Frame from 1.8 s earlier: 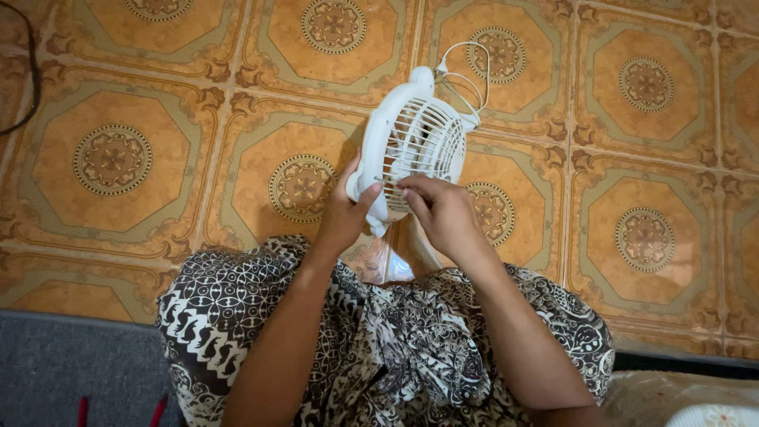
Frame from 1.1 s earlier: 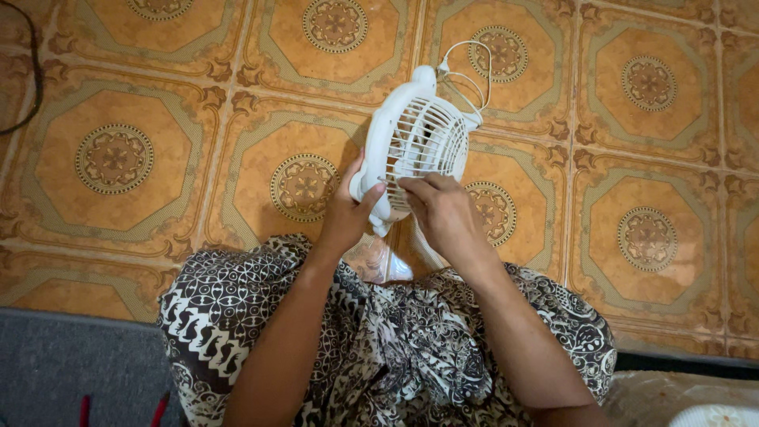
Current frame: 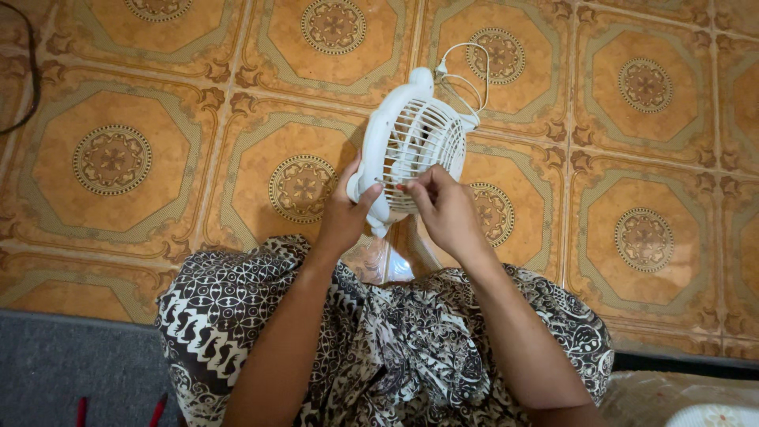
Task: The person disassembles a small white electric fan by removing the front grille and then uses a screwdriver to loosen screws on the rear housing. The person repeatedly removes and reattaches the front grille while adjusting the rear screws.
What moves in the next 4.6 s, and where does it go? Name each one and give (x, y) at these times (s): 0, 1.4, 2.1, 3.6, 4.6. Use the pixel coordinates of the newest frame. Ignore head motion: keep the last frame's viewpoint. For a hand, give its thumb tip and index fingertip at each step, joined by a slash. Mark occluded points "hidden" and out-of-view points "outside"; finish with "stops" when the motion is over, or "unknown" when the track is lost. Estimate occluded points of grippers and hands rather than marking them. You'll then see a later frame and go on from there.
right hand: (411, 184)/(418, 188) (417, 184)/(423, 207) (414, 189)/(425, 200) (407, 192)/(422, 190) (418, 188)/(427, 199)

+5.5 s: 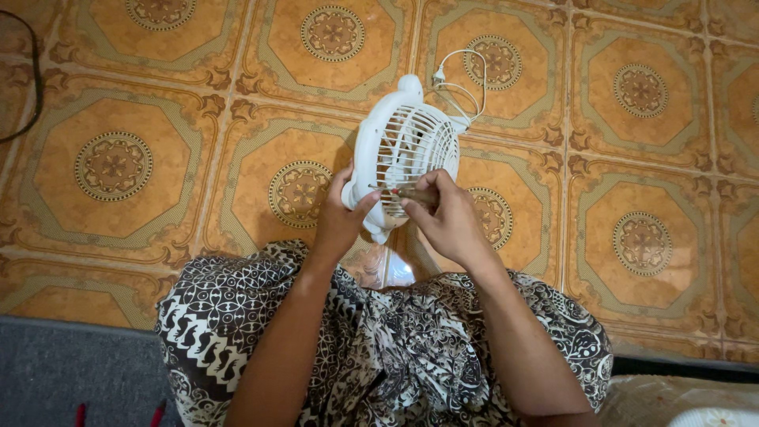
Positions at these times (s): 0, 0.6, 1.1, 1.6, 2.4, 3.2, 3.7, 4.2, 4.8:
right hand: (405, 199)/(419, 188) (405, 201)/(420, 191) (403, 201)/(419, 192) (406, 196)/(420, 200) (409, 201)/(413, 187) (406, 201)/(407, 175) (404, 196)/(411, 188) (413, 193)/(417, 186) (414, 188)/(415, 182)

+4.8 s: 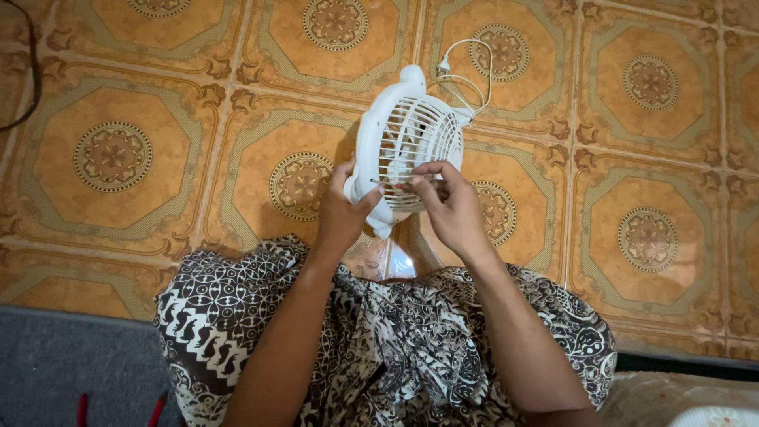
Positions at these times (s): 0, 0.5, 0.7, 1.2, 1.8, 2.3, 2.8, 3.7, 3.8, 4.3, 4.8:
small white electric fan: (407, 146) (408, 145) (408, 144) (409, 144) (407, 145) (406, 146) (403, 145) (400, 151) (399, 153) (396, 160) (402, 148)
small screwdriver with red collar: (402, 186) (403, 186) (403, 186) (404, 186) (404, 187) (402, 186) (397, 187) (412, 176) (415, 178) (412, 186) (410, 184)
left hand: (381, 190)/(361, 164) (380, 192)/(360, 167) (382, 192)/(359, 163) (383, 191)/(362, 163) (383, 190)/(361, 163) (381, 190)/(361, 164) (378, 189)/(356, 167) (372, 175)/(347, 137) (362, 163)/(346, 140) (358, 169)/(341, 147) (372, 175)/(351, 145)
right hand: (416, 183)/(417, 176) (416, 190)/(415, 173) (418, 184)/(415, 178) (422, 181)/(416, 173) (413, 193)/(408, 180) (408, 193)/(408, 175) (404, 196)/(405, 185) (425, 191)/(421, 163) (430, 190)/(418, 164) (414, 199)/(408, 180) (411, 193)/(409, 179)

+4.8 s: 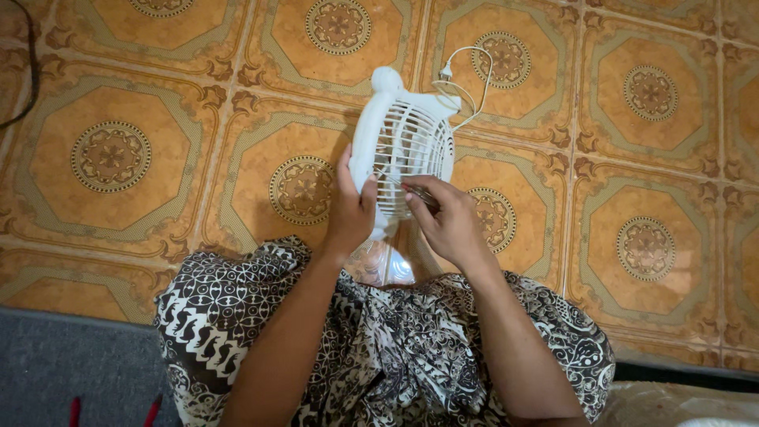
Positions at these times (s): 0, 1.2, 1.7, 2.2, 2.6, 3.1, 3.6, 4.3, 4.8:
right hand: (409, 196)/(408, 182) (412, 191)/(403, 187) (418, 188)/(405, 195) (409, 191)/(400, 189) (404, 201)/(398, 187) (423, 180)/(417, 188) (402, 200)/(417, 202) (397, 200)/(419, 200) (404, 195)/(412, 199)

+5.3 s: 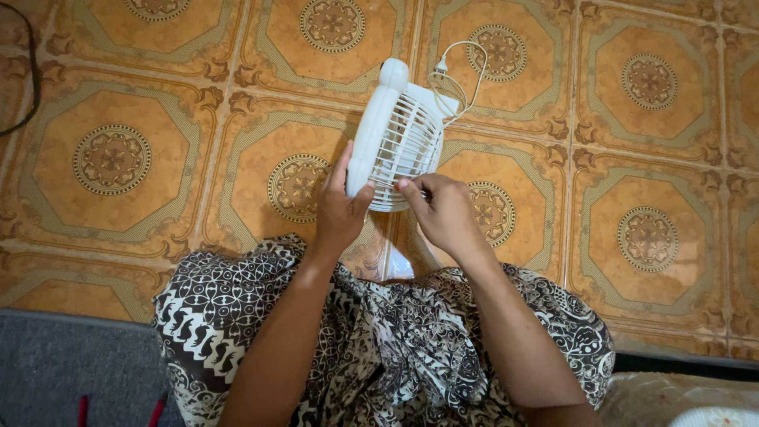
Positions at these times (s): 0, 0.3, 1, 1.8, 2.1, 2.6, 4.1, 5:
left hand: (370, 179)/(347, 142) (368, 179)/(345, 142) (367, 179)/(344, 142) (362, 180)/(338, 146) (365, 180)/(341, 143) (364, 176)/(339, 140) (343, 167)/(340, 142) (337, 160)/(339, 137)
right hand: (401, 184)/(410, 192) (396, 195)/(411, 187) (399, 196)/(409, 185) (410, 189)/(417, 178) (424, 181)/(417, 184) (430, 167)/(420, 175) (416, 182)/(406, 170) (407, 188)/(407, 160)

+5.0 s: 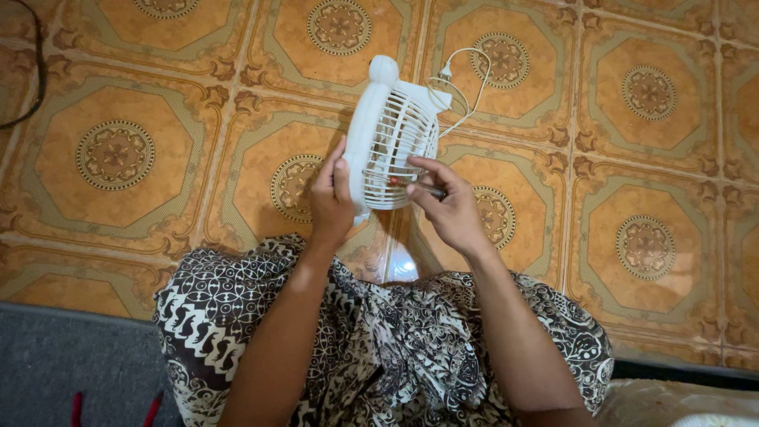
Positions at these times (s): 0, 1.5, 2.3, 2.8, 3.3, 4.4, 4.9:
right hand: (410, 189)/(411, 161) (410, 191)/(408, 173) (402, 197)/(412, 190) (412, 183)/(412, 183) (409, 186)/(412, 183) (419, 182)/(415, 184) (415, 181)/(408, 186)

